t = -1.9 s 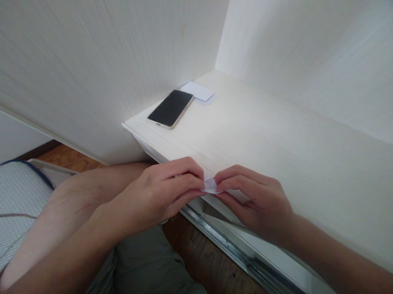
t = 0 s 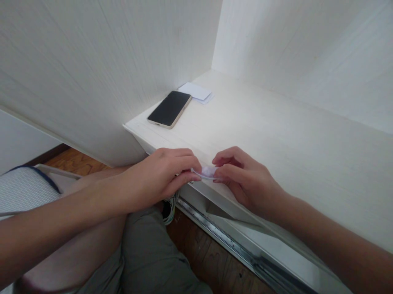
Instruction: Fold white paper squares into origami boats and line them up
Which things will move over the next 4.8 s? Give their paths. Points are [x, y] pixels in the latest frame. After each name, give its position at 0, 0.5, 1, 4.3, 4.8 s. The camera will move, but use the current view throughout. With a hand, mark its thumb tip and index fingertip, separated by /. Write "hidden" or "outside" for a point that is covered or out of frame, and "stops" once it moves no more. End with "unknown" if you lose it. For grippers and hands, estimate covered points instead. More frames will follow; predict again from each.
white origami paper boat: [207, 173] [207, 170] [209, 160] hidden hidden
left hand: [198, 174]/[198, 178] [199, 171]/[194, 174] [200, 163]/[208, 153] unknown
right hand: [221, 174]/[215, 180] [214, 172]/[215, 177] [226, 166]/[218, 169] [324, 243]/[334, 232] [311, 257]/[338, 235]

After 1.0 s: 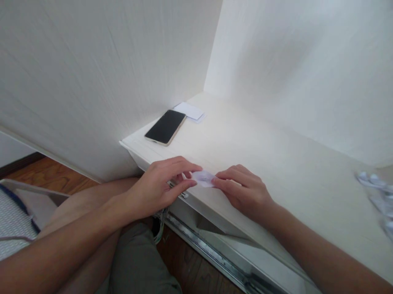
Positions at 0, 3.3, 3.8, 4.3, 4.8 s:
right hand: [218, 184]/[211, 186] [300, 250]/[307, 239] [290, 265]/[309, 242] [307, 272]/[306, 237] [299, 270]/[316, 247]

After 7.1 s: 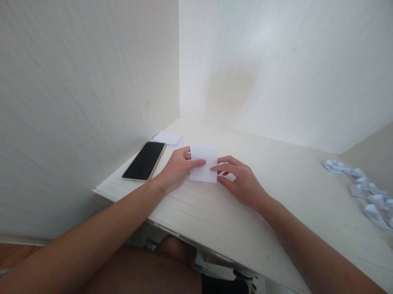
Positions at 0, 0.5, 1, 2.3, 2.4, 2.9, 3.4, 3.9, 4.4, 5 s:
white paper square: [203, 163] [203, 172] [207, 175] [207, 177] [208, 177] stops
left hand: [210, 162]/[206, 152] [206, 158]/[204, 153] [214, 173]/[212, 161] [209, 168]/[210, 159] [209, 168]/[209, 159] [208, 167]/[208, 158] [209, 168]/[208, 160] stops
right hand: [219, 175]/[211, 172] [215, 174]/[218, 181] [213, 172]/[216, 174] [215, 170]/[217, 163] stops

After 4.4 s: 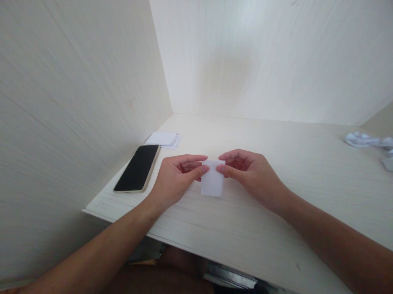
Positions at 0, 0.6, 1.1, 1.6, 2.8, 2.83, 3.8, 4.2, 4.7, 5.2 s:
white paper square: [212, 178] [212, 178] [214, 178] [214, 177] [217, 173] [218, 173] [205, 166] [200, 163] [203, 162] [204, 169]
left hand: [212, 168]/[209, 157] [212, 168]/[209, 158] [211, 167]/[208, 159] [211, 167]/[208, 159] [224, 162]/[222, 162] [225, 161]/[223, 163] unknown
right hand: [216, 166]/[218, 161] [215, 165]/[219, 161] [218, 162]/[220, 153] [217, 164]/[217, 157] [223, 159]/[221, 166] [223, 159]/[222, 167] [228, 160]/[224, 167] [210, 173]/[213, 185] [218, 167]/[214, 157] [216, 175]/[210, 176]

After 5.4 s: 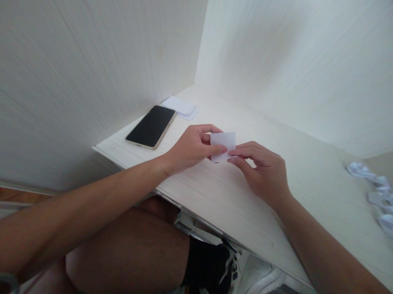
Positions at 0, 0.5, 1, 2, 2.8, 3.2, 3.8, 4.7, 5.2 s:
white paper square: [223, 147] [222, 150] [223, 148] [226, 166] [227, 162] [227, 153] [229, 145] [236, 144] [231, 146]
left hand: [229, 149]/[226, 140] [228, 147]/[225, 142] [227, 137]/[222, 134] [223, 165]/[225, 149] [218, 160]/[221, 158] [222, 155]/[221, 149] [228, 149]/[219, 138] [229, 149]/[221, 134] [226, 144]/[222, 140]
right hand: [229, 156]/[227, 156] [234, 157]/[225, 158] [232, 156]/[235, 141] [225, 162]/[227, 149] [227, 162]/[228, 149] [220, 172]/[219, 165] [228, 156]/[224, 155] [230, 155]/[227, 156] [225, 162]/[224, 159]

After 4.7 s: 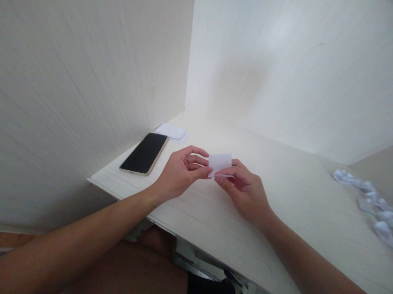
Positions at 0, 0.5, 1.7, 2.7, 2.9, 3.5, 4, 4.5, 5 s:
left hand: [214, 171]/[207, 157] [211, 166]/[207, 162] [219, 177]/[222, 171] [220, 179]/[217, 161] [218, 176]/[218, 174] [218, 174]/[217, 163] [216, 169]/[212, 164] stops
right hand: [216, 176]/[213, 177] [213, 183]/[211, 180] [223, 167]/[222, 180] [226, 167]/[222, 177] [229, 164]/[223, 173] [225, 168]/[220, 177] [224, 167]/[216, 175] [224, 167]/[219, 179] [216, 177]/[216, 183]

